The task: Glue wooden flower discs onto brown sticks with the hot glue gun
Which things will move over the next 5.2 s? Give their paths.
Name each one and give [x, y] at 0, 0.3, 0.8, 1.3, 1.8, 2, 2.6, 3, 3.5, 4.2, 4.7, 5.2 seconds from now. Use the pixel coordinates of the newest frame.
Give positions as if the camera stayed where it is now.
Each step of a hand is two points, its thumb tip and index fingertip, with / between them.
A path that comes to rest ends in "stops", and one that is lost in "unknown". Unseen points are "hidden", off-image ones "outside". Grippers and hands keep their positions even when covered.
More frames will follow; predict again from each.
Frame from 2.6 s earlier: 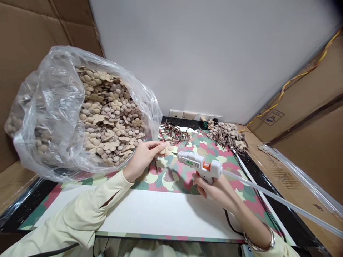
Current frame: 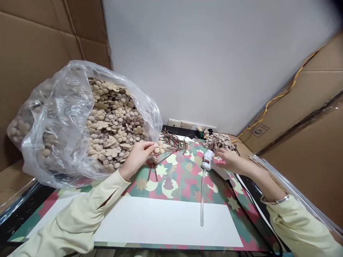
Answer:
beige flower disc: [160, 148] [160, 146] [159, 145] [186, 173] [188, 176] [187, 179] [187, 179] [181, 182] [173, 156] [176, 160] stops
folded brown stick: hidden hidden hidden [187, 156] [180, 168] [180, 169] [182, 163] [185, 161] [187, 171] [184, 172] [182, 174] [181, 175]
left hand: [161, 145]/[162, 147] [161, 143]/[162, 147] [160, 143]/[162, 146] [183, 167]/[186, 170] [189, 169]/[192, 180] [188, 172]/[189, 178] [188, 174]/[188, 179] [183, 176]/[183, 182] [173, 154]/[171, 157] [178, 160]/[176, 168] [181, 163]/[180, 164] [179, 160]/[178, 163]
right hand: [211, 164]/[212, 162] [189, 148]/[186, 148] [181, 137]/[183, 136] [190, 162]/[190, 163] [184, 163]/[183, 160] [186, 165]/[181, 162] [184, 157]/[181, 158] [190, 151]/[188, 152] [188, 162]/[188, 167] [180, 164]/[182, 166] [181, 164]/[187, 162] [185, 161]/[195, 161]

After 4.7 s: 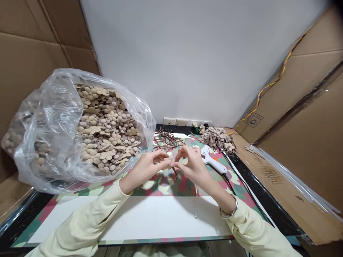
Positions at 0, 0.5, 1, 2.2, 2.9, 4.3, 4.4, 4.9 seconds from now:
folded brown stick: [174, 171] [172, 172] [173, 169] [170, 174] [169, 175] [166, 169] stops
left hand: [171, 161]/[172, 162] [170, 158]/[170, 161] [168, 157]/[169, 163] [170, 164]/[169, 169] [169, 159]/[167, 172] [165, 155]/[165, 162] stops
right hand: [173, 162]/[179, 159] [175, 159]/[186, 158] [172, 166]/[180, 160] [171, 165]/[175, 157] [171, 165]/[174, 154] [171, 172]/[173, 155] [171, 173]/[173, 156] [171, 176]/[172, 159]

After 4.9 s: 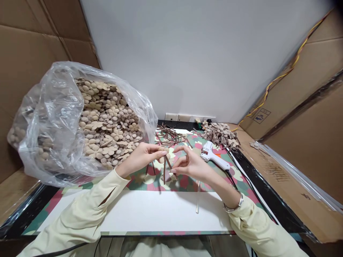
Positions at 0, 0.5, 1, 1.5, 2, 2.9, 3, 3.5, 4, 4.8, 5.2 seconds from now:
beige flower disc: [165, 155] [165, 153] [164, 153] [161, 155] [170, 153] [178, 188] [178, 188] [176, 172] [176, 166] [191, 148] [229, 118]
folded brown stick: [167, 166] [166, 167] [165, 166] [164, 166] [170, 166] [164, 182] [164, 182] [169, 182] [175, 181] [187, 161] [223, 130]
left hand: [167, 153]/[168, 156] [166, 151]/[169, 160] [167, 152]/[168, 157] [166, 153]/[168, 156] [165, 146]/[168, 152] [170, 152]/[172, 157] [168, 151]/[169, 156] [171, 185]/[177, 178] [183, 175]/[185, 184] [187, 190]/[185, 198] [181, 172]/[167, 182]
right hand: [173, 172]/[174, 154] [173, 174]/[171, 154] [173, 174]/[171, 154] [176, 169]/[176, 148] [174, 158]/[179, 138] [178, 168]/[175, 151] [183, 194]/[173, 162] [177, 174]/[179, 159] [179, 158]/[183, 146] [193, 144]/[197, 134] [226, 116]/[230, 107]

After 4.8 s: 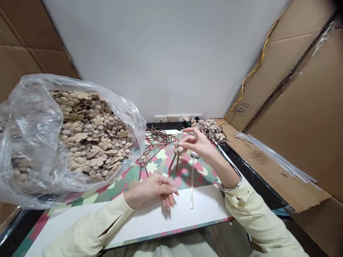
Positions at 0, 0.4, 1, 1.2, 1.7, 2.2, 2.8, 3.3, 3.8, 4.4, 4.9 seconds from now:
white hot glue gun: [196, 152] [196, 152] [196, 152] [196, 152] [196, 152] [196, 152] [196, 152] [196, 152] [196, 152] [200, 139] [186, 134]
beige flower disc: [179, 148] [211, 115] hidden hidden hidden hidden hidden hidden hidden hidden hidden
folded brown stick: [175, 161] [208, 127] hidden hidden hidden hidden hidden hidden hidden hidden hidden
beige flower disc: hidden hidden hidden hidden hidden hidden hidden hidden hidden [117, 136] [143, 150]
left hand: [178, 189]/[178, 198] [171, 173]/[159, 185] [163, 162]/[167, 168] [163, 167]/[171, 167] [162, 171]/[168, 169] [162, 162]/[153, 179] [170, 171]/[166, 183] [87, 132]/[80, 124] [87, 157]/[90, 156] [117, 137]/[117, 130] [144, 148]/[143, 145]
right hand: [180, 144]/[183, 133] [208, 114]/[211, 105] [175, 162]/[172, 165] [172, 163]/[168, 167] [173, 164]/[168, 166] [175, 162]/[170, 158] [167, 172]/[168, 168] unknown

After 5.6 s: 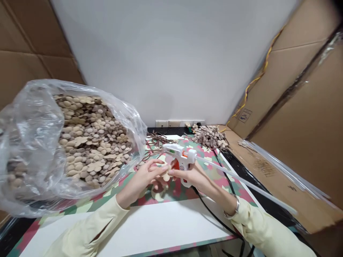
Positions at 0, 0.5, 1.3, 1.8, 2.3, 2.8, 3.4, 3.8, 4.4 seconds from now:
white hot glue gun: [182, 156] [191, 158] [179, 166] [179, 166] [179, 167] [179, 169] [179, 169] [180, 167] [181, 166]
beige flower disc: [166, 172] [156, 160] [155, 159] [155, 159] [155, 159] [154, 159] [154, 158] [152, 156] [145, 155]
left hand: [168, 168]/[168, 168] [154, 159]/[156, 167] [151, 159]/[154, 168] [151, 158]/[154, 168] [151, 158]/[154, 168] [151, 158]/[154, 167] [150, 158]/[153, 167] [149, 156]/[152, 165] [144, 155]/[148, 156]
right hand: [170, 169]/[169, 168] [185, 172]/[190, 177] [183, 184]/[189, 187] [185, 186]/[187, 191] [184, 187]/[188, 193] [184, 188]/[189, 194] [185, 189]/[189, 194] [186, 187]/[190, 193] [190, 188]/[189, 191]

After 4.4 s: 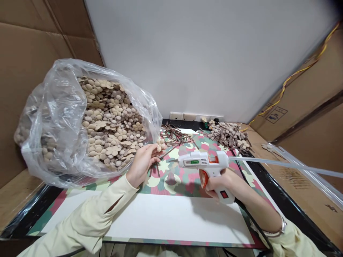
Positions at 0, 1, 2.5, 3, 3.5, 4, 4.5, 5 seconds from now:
white hot glue gun: [209, 163] [212, 161] [207, 164] [208, 164] [208, 164] [208, 164] [220, 154] [213, 152]
beige flower disc: [161, 146] [174, 155] [172, 154] [172, 154] [172, 153] [171, 152] [171, 150] [158, 139]
left hand: [161, 145]/[164, 147] [172, 153]/[166, 159] [171, 150]/[173, 153] [170, 150]/[172, 152] [170, 150]/[171, 151] [170, 150]/[172, 151] [168, 147]/[170, 148] [156, 135]/[158, 136]
right hand: [209, 186]/[208, 189] [207, 180]/[206, 182] [207, 183]/[213, 189] [207, 185]/[211, 191] [207, 186]/[211, 189] [208, 186]/[212, 189] [219, 170]/[225, 171] [211, 158]/[217, 155]

